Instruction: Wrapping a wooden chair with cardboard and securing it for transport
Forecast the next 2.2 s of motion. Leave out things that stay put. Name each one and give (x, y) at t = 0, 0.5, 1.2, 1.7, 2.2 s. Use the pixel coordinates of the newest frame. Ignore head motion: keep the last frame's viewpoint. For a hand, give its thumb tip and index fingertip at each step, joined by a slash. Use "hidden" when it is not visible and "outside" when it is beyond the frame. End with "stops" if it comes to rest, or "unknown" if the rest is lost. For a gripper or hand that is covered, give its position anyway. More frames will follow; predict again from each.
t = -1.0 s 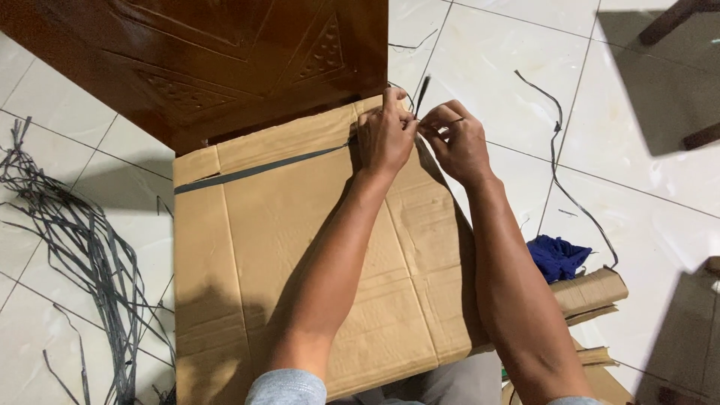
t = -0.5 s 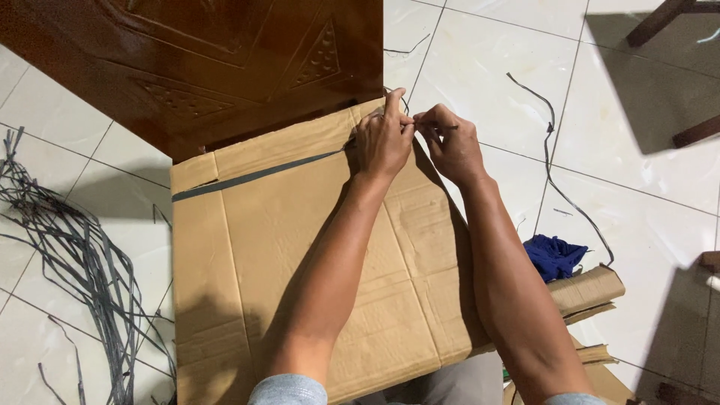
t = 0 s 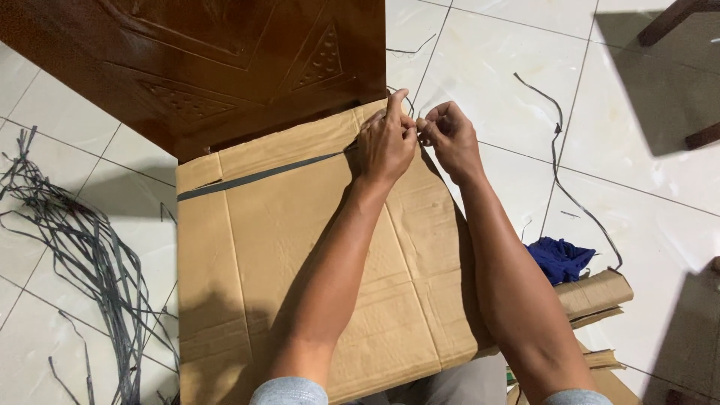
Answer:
left hand: (409, 129)/(406, 91) (410, 128)/(402, 90) (411, 126)/(414, 123) (410, 127)/(412, 127) (403, 128)/(402, 131)
right hand: (420, 120)/(428, 119) (418, 132)/(421, 128) (417, 121)/(417, 132) (418, 124)/(420, 130) (424, 140)/(427, 145)

